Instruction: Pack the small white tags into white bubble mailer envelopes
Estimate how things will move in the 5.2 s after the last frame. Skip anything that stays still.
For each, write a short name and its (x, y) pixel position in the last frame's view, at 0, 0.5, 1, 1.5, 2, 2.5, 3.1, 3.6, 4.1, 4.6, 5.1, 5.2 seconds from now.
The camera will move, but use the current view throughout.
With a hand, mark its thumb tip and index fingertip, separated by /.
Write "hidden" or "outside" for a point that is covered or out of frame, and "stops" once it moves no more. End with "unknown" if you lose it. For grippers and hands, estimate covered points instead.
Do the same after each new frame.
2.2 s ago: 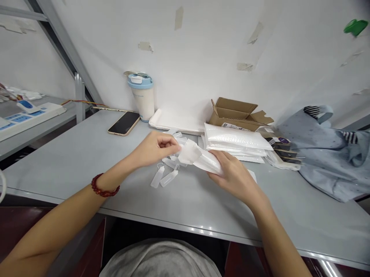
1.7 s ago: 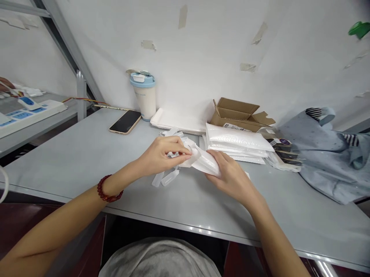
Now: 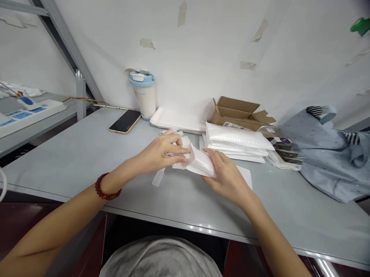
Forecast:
white bubble mailer: (209, 167) (211, 163) (211, 163) (207, 165) (204, 170) (205, 168) (203, 169) (203, 166) (226, 170) (257, 181) (259, 173) (259, 173)
small white tag: (158, 178) (158, 178) (149, 183) (179, 153) hidden hidden hidden hidden hidden hidden hidden hidden
left hand: (186, 157)/(191, 156) (174, 153)/(165, 156) (162, 179)/(158, 177) (178, 156)/(178, 153) (184, 167)/(182, 178) (184, 158)/(187, 160) (185, 163)/(187, 173) (184, 149)/(173, 162) (189, 160)/(196, 163) (213, 170)/(209, 174) unknown
right hand: (207, 175)/(202, 152) (209, 171)/(205, 149) (209, 171)/(205, 149) (208, 173)/(202, 151) (204, 177)/(197, 154) (204, 174)/(200, 152) (203, 176)/(196, 154) (206, 172)/(198, 149) (208, 164)/(200, 162) (222, 162)/(215, 169) (209, 169)/(204, 175) (209, 169)/(204, 175)

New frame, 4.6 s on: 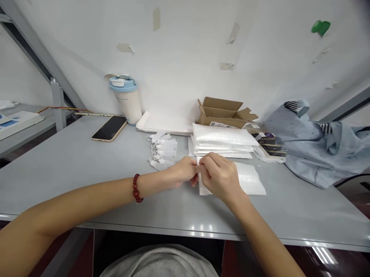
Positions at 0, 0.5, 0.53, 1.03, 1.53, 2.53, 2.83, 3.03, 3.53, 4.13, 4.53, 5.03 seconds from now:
white bubble mailer: (238, 178) (245, 174) stops
white bubble mailer: (166, 123) (166, 123) (166, 123) (166, 123) (168, 123) (204, 153) (204, 147) (199, 158) (200, 168) (203, 163) (202, 164) (198, 166)
right hand: (208, 162)/(201, 170) (196, 171)/(192, 177) (196, 171)/(192, 176) (196, 169)/(191, 175) (196, 170)/(191, 175) (202, 158)/(201, 142) (204, 160)/(200, 143) (195, 168)/(187, 148) (186, 176)/(188, 144) (197, 168)/(192, 148) (194, 176)/(191, 146) (190, 178)/(189, 145)

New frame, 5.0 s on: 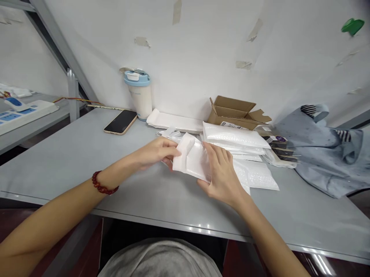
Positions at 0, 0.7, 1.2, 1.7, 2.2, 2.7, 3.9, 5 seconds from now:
white bubble mailer: (210, 165) (210, 171) (216, 161) (217, 163) (218, 168) (216, 165) (217, 165) (215, 168)
small white tag: hidden hidden (174, 135) (176, 134) (192, 158) hidden hidden hidden
small white tag: hidden hidden hidden hidden hidden (168, 133) (165, 124) hidden
left hand: (182, 153)/(181, 158) (188, 170)/(190, 166) (171, 138)/(172, 137) (167, 133)/(166, 137) (186, 157)/(188, 159) (160, 138)/(159, 138) (156, 128)/(150, 131) (161, 132)/(159, 130)
right hand: (200, 177)/(202, 144) (191, 182)/(192, 148) (210, 169)/(203, 147) (209, 171)/(205, 144) (204, 175)/(201, 143) (207, 173)/(206, 141) (206, 173)/(205, 143) (203, 174)/(201, 144)

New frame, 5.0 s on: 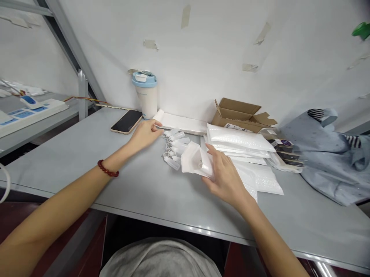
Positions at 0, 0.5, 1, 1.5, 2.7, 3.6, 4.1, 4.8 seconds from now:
white bubble mailer: (219, 169) (220, 169) (221, 171) (217, 177) (215, 162) (260, 176) (258, 170) (258, 170)
small white tag: (172, 132) (170, 129) (180, 151) (191, 160) hidden hidden hidden hidden
left hand: (165, 132)/(164, 130) (166, 128)/(163, 130) (177, 145)/(176, 149) (187, 154)/(188, 158) (186, 145)/(181, 158) (200, 162)/(197, 168) (221, 165)/(214, 167) (180, 125)/(178, 125)
right hand: (206, 175)/(205, 146) (207, 174)/(206, 145) (207, 174)/(205, 145) (201, 179)/(196, 151) (209, 168)/(199, 154) (214, 172)/(210, 161) (208, 178)/(201, 174) (216, 157)/(212, 155)

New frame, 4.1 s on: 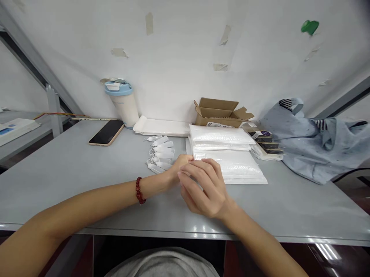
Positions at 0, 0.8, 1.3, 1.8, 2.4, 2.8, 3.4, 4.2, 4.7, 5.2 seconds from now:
white bubble mailer: (164, 127) (164, 127) (164, 127) (165, 126) (158, 117) (182, 134) (171, 156) (180, 183) (188, 177) (185, 179)
left hand: (204, 164)/(198, 167) (162, 129)/(161, 130) (168, 130)/(170, 129) (168, 129)/(173, 129) (158, 123)/(166, 122) (153, 129)/(156, 123) (158, 151)/(165, 137) (171, 167)/(164, 174) (152, 149)/(153, 149) (149, 142)/(146, 145)
right hand: (187, 181)/(178, 178) (196, 157)/(194, 156) (196, 158)/(193, 157) (196, 157)/(193, 158) (203, 154)/(205, 135) (215, 150)/(203, 139) (197, 164)/(198, 134) (188, 183)/(183, 161) (192, 174)/(190, 155) (188, 178)/(191, 150)

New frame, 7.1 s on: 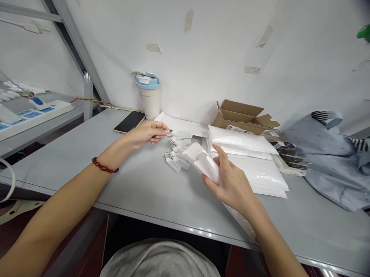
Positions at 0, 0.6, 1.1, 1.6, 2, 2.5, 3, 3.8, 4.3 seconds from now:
white bubble mailer: (218, 177) (213, 180) (212, 182) (211, 181) (211, 184) (217, 179) (216, 178) (215, 178) (213, 181)
small white tag: (182, 135) (190, 156) (194, 164) hidden hidden hidden hidden hidden hidden
small white tag: hidden hidden hidden hidden hidden hidden (178, 156) (178, 136) (193, 164)
left hand: (171, 135)/(167, 136) (183, 154)/(181, 157) (189, 165)/(188, 170) (186, 161)/(183, 166) (192, 170)/(188, 179) (171, 152)/(172, 153) (172, 156)/(169, 158) (169, 139)/(164, 143) (190, 167)/(185, 172)
right hand: (207, 174)/(213, 146) (203, 178)/(205, 150) (202, 180)/(202, 153) (200, 180)/(199, 156) (200, 183)/(197, 157) (205, 176)/(206, 152) (204, 175)/(207, 152) (204, 176)/(205, 152) (203, 177)/(200, 160)

